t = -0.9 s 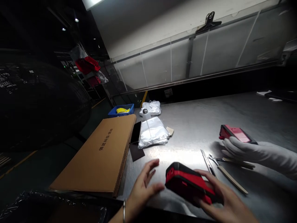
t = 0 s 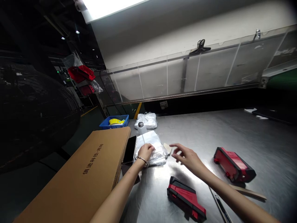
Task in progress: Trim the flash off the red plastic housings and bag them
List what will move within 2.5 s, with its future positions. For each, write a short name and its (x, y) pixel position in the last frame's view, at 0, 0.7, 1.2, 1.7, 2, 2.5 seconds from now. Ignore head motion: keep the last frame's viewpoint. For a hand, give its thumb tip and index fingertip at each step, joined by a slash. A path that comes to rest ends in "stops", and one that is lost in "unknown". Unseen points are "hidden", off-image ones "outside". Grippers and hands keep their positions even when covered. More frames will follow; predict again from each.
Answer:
red and black plastic housing: (186, 198) (186, 198) (186, 198) (183, 197) (177, 161) (168, 162)
left hand: (155, 147)/(154, 147) (157, 150)/(155, 150) (154, 144)/(151, 145) (164, 148)/(163, 149) (163, 146)/(162, 148) (160, 145)/(159, 148)
right hand: (171, 153)/(169, 149) (164, 145)/(165, 142) (161, 148)/(161, 148) (198, 218)/(190, 202) (182, 168)/(178, 164) (170, 170)/(169, 166)

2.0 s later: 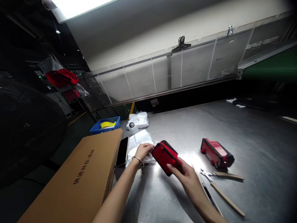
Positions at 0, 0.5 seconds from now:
red and black plastic housing: (167, 158) (160, 159)
right hand: (170, 165)/(168, 160) (161, 168)/(161, 163)

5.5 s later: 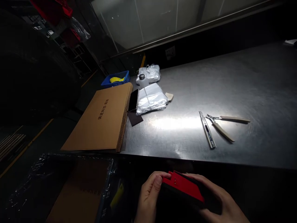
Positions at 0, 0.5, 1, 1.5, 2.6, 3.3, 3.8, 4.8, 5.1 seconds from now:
red and black plastic housing: (182, 190) (179, 196) (164, 193) (175, 214) outside outside outside (165, 200) (165, 196)
metal utility knife: (207, 130) (207, 130) (207, 130) (201, 133) outside (237, 222) outside (201, 128) (201, 128)
left hand: (160, 174)/(171, 178) (159, 179)/(170, 183) (167, 193)/(155, 166) (182, 214)/(170, 181) outside/(176, 190) outside/(176, 190) outside/(176, 189) (169, 195)/(157, 174) (165, 190)/(156, 172)
right hand: (194, 201)/(185, 177) (188, 205)/(182, 183) (197, 150)/(194, 137) (198, 135)/(195, 130) outside/(200, 212) outside/(205, 210) outside/(201, 213) (191, 155)/(185, 139) (182, 212)/(174, 187)

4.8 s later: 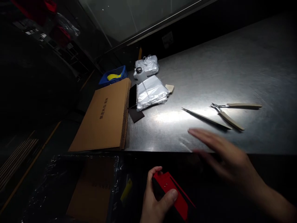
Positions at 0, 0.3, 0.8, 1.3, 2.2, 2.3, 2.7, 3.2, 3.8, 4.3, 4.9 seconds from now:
red and black plastic housing: (171, 194) (172, 190) (175, 177) (182, 180) (182, 183) (182, 182) (183, 185) (186, 187) (182, 185) (179, 177) (176, 185)
left hand: (175, 190)/(162, 169) (170, 185)/(161, 166) (174, 180)/(170, 185) (179, 186)/(182, 184) (176, 178)/(185, 190) (175, 178)/(184, 193) (186, 187)/(188, 183) (194, 196)/(190, 179) (183, 181)/(185, 185) (181, 187)/(185, 189) (178, 186)/(178, 179)
right hand: (195, 148)/(188, 133) (190, 203)/(179, 180) (187, 197)/(186, 154) (183, 194)/(184, 161) (184, 194)/(182, 163) (183, 194)/(183, 162) (190, 194)/(190, 168) (184, 198)/(188, 165) (188, 206)/(189, 170) (188, 184)/(181, 159) (221, 109)/(227, 104)

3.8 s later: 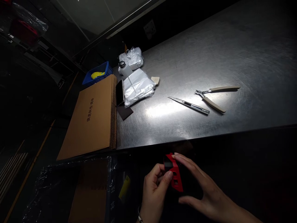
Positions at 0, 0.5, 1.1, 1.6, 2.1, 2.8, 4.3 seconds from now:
red and black plastic housing: (173, 173) (170, 166) (166, 174) (164, 170) stops
beige-handled flush cutters: (211, 96) (211, 96) (211, 94) (204, 175) (203, 181) (205, 181) (206, 182)
left hand: (173, 169)/(176, 173) (172, 175)/(176, 176) (167, 175)/(167, 168) (166, 175)/(165, 167) (166, 177)/(165, 169) stops
right hand: (180, 192)/(178, 158) (178, 171)/(171, 149) (204, 94)/(210, 89) (202, 179)/(189, 159) (200, 183)/(188, 166) (202, 182)/(191, 166) (205, 180)/(194, 169)

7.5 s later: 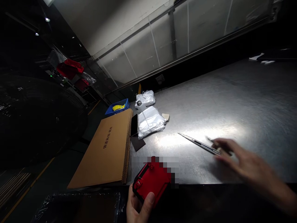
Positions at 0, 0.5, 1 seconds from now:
beige-handled flush cutters: (222, 149) (200, 186) (200, 187)
right hand: (215, 153)/(213, 144) (195, 192)/(188, 173) (194, 193)/(187, 176)

